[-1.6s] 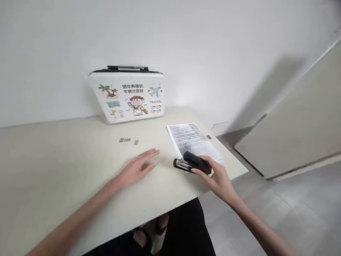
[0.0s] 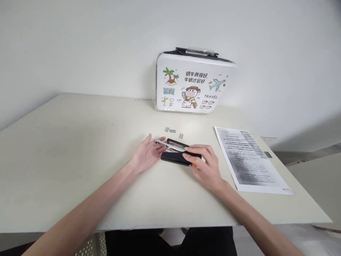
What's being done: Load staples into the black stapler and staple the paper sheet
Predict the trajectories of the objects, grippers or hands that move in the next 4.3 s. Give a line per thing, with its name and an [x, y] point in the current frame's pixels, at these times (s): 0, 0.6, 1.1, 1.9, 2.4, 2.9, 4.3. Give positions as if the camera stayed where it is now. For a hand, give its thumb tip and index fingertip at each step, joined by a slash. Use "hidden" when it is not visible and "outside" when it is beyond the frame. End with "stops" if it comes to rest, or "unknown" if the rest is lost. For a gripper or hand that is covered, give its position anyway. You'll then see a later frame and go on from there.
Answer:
black stapler with orange button: [180, 154] [186, 146] [171, 135] [149, 123] stops
small strip of staples: hidden hidden hidden [157, 150] [224, 153] [280, 156] [278, 161]
left hand: [153, 134]/[165, 138] [156, 138]/[160, 138] [154, 141]/[154, 132] [154, 134]/[165, 137] [167, 137]/[177, 144] [164, 142]/[171, 141] [162, 168]/[163, 167]
right hand: [191, 158]/[182, 159] [195, 154]/[191, 149] [170, 139]/[175, 136] [156, 157]/[155, 147] [253, 160]/[252, 152] [282, 161]/[280, 151] [251, 178]/[245, 163]

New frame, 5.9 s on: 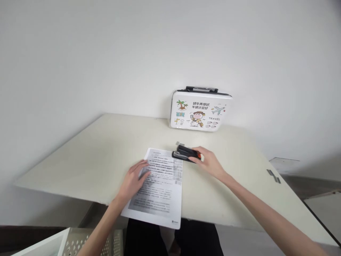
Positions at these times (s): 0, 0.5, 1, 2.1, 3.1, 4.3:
black stapler with orange button: [186, 154] [224, 179] [223, 177] [224, 176] stops
printed paper sheet: [158, 186] [158, 177] stops
small strip of staples: [191, 145] [191, 145] hidden hidden [193, 161] hidden
left hand: [150, 172]/[151, 166] [184, 155]/[184, 152] [200, 149]/[197, 150] [203, 175]/[199, 171] [196, 163]/[197, 156] [209, 175]/[213, 170]
right hand: [190, 157]/[190, 152] [231, 182]/[227, 176] [240, 174]/[231, 173] [233, 179]/[229, 174] stops

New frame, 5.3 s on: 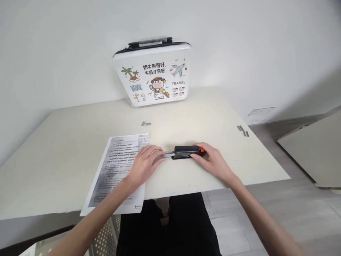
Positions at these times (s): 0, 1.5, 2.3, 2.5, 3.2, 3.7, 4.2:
black stapler with orange button: [188, 151] [188, 152] [187, 157] [187, 157] [182, 165] [184, 164] [178, 167]
printed paper sheet: [120, 172] [120, 172] [120, 172] [120, 172] [129, 174] [149, 172] [152, 173]
left hand: [164, 158]/[165, 156] [167, 155]/[166, 155] [176, 163]/[173, 156] [178, 162]/[174, 155] [132, 208]/[144, 194] [151, 207]/[168, 192] [168, 183]/[166, 156]
right hand: [193, 154]/[192, 149] [193, 154]/[192, 148] [191, 158]/[191, 154] [191, 159]/[191, 154] [186, 170]/[187, 160] [186, 170]/[187, 161] [168, 152]/[169, 149]

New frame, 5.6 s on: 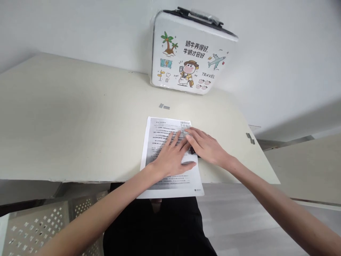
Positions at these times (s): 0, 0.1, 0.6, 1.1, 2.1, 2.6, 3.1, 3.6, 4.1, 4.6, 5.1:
black stapler with orange button: [198, 149] [198, 149] [201, 152] [204, 152] [272, 185] [256, 175] [183, 147] [183, 147] [193, 163] [197, 159] [184, 147]
printed paper sheet: [170, 155] [170, 155] [171, 155] [169, 154] [213, 136] [229, 137] stops
left hand: [197, 164]/[194, 140] [196, 164]/[194, 140] [195, 164]/[190, 142] [195, 163]/[192, 142] [217, 154]/[211, 136] [218, 149]/[213, 135] [164, 149]/[162, 139] [151, 141]/[154, 137] [151, 137]/[162, 139] [150, 144]/[156, 140] [166, 161]/[165, 142]
right hand: [187, 136]/[183, 131] [187, 137]/[183, 132] [182, 140]/[178, 130] [204, 157]/[201, 149] [269, 188]/[261, 182] [253, 178]/[246, 170] [185, 146]/[181, 141] [193, 145]/[187, 142] [206, 165]/[193, 166] [210, 164]/[206, 159] [188, 152]/[190, 143]

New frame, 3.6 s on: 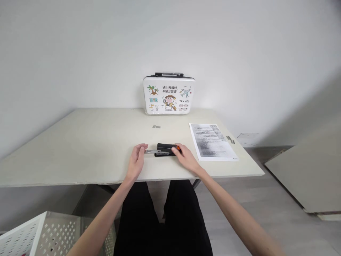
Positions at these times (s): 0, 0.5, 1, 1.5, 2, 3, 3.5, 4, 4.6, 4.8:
black stapler with orange button: [167, 150] [165, 153] [172, 153] [165, 147] [146, 130] [146, 125] stops
printed paper sheet: [212, 142] [212, 142] [212, 142] [212, 142] [212, 142] [212, 142] [212, 142] [210, 139] [174, 160] [154, 166]
left hand: [144, 147]/[146, 145] [146, 147]/[152, 147] [144, 150]/[147, 147] [154, 159]/[153, 147] [136, 153]/[137, 151] [150, 148]/[150, 147] [143, 148]/[145, 149] [144, 148]/[146, 150] [161, 155]/[162, 151] [158, 160]/[158, 149]
right hand: [173, 148]/[172, 147] [178, 156]/[168, 157] [181, 155]/[176, 151] [169, 152]/[171, 146] [147, 133]/[150, 130] [231, 145]/[229, 146] [239, 149]/[239, 147] [231, 150]/[231, 146] [189, 184]/[183, 173] [171, 185]/[164, 175]

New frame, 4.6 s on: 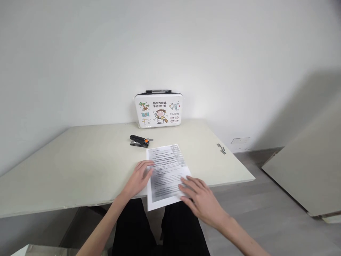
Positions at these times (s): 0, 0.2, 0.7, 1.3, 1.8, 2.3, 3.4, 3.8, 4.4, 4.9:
black stapler with orange button: [140, 142] [140, 142] [139, 144] [174, 158] [184, 162] stops
printed paper sheet: [167, 174] [148, 182] [133, 186] [130, 174] [132, 170] stops
small strip of staples: [151, 140] [151, 140] [151, 140] [151, 140] [151, 140] [151, 140] [160, 148] [164, 151] [162, 157] [165, 161]
left hand: [153, 170]/[156, 166] [152, 175]/[151, 163] [133, 180]/[134, 168] [133, 170]/[134, 159] [161, 167]/[163, 163] [176, 163]/[173, 163] [160, 137]/[161, 137] [166, 147]/[165, 148] [163, 158]/[163, 154] [167, 161]/[166, 157]
right hand: [183, 199]/[176, 188] [164, 201]/[157, 191] [143, 147]/[144, 141] [179, 159]/[179, 155] [193, 155]/[190, 157] [192, 158]/[189, 159] [187, 164]/[187, 159] stops

